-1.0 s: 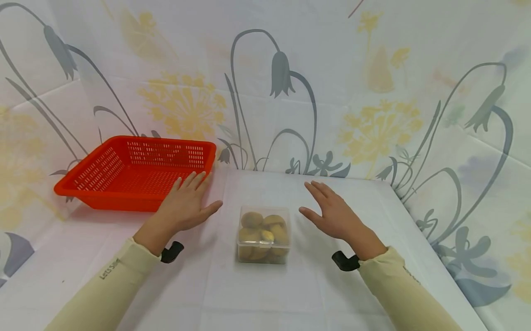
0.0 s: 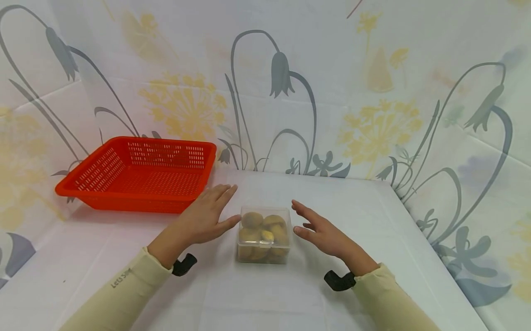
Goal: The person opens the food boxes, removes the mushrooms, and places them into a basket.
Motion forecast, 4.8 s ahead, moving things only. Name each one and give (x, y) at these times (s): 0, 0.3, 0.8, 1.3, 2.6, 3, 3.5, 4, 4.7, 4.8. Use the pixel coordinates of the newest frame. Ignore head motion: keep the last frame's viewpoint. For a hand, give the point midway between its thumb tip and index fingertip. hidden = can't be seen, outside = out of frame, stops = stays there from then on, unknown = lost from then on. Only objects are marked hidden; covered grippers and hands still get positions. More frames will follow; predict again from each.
left hand: (241, 202) (248, 209) (257, 215) (265, 223) (268, 229) (267, 227) (268, 227) (269, 226) (253, 206) (251, 206)
right hand: (295, 214) (292, 220) (290, 225) (287, 228) (273, 221) stops

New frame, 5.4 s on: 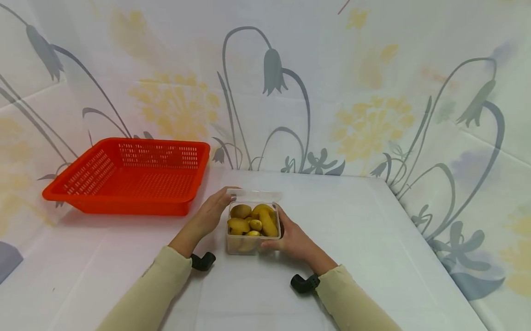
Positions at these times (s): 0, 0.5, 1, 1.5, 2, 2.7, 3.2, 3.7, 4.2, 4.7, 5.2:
left hand: (240, 193) (239, 189) (236, 189) (234, 186) (234, 188) (235, 187) (237, 185) (246, 188) (257, 198) (262, 204) (264, 209)

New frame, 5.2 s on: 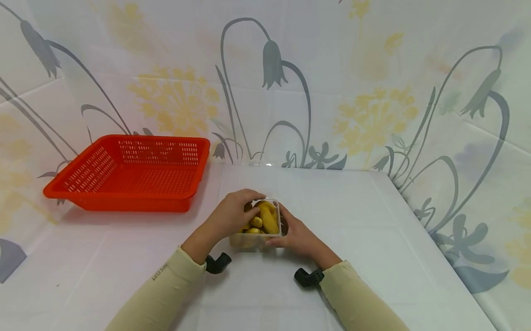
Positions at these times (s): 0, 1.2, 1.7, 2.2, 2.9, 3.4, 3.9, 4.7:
yellow mushroom with long stem: (267, 216) (266, 212) (255, 202) (242, 194) (216, 179) (198, 174) (179, 172) (165, 179)
left hand: (265, 205) (264, 198) (251, 186) (237, 178) (209, 165) (190, 161) (171, 160) (156, 167)

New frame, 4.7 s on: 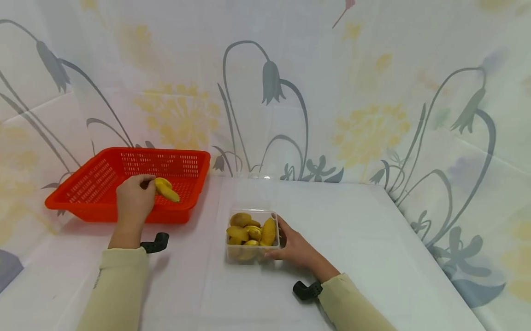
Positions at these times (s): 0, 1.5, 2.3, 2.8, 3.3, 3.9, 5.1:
left hand: (158, 177) (151, 190) (164, 182) (180, 183) (201, 190) (223, 203) (245, 228)

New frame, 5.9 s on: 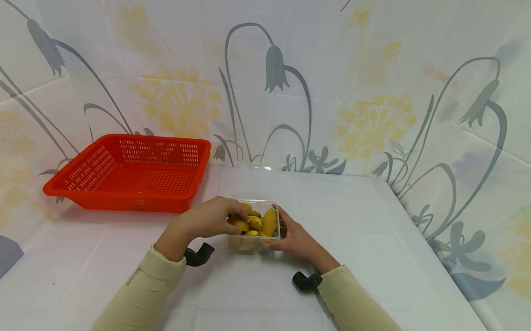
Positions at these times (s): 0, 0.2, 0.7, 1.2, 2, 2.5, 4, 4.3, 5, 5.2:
yellow mushroom with brownish cap: (239, 225) (239, 224) (237, 222) (235, 218) (227, 203) (214, 192) (174, 171) (172, 174) (171, 181) (170, 183)
left hand: (248, 228) (247, 228) (246, 222) (243, 214) (231, 196) (218, 185) (174, 161) (173, 165) (176, 172) (177, 175)

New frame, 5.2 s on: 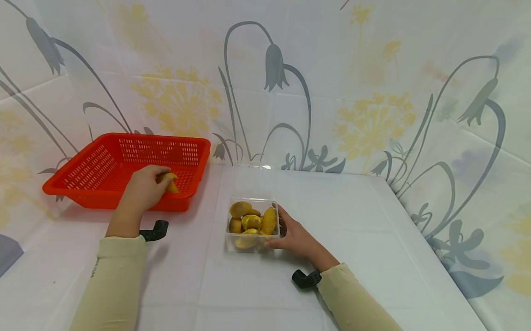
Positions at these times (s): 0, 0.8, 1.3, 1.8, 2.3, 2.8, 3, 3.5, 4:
yellow mushroom with brownish cap: (170, 182) (174, 184) (174, 185) (186, 181) stops
left hand: (176, 174) (181, 180) (181, 182) (182, 181) (189, 179) (203, 179) (208, 181) (224, 187) (237, 197)

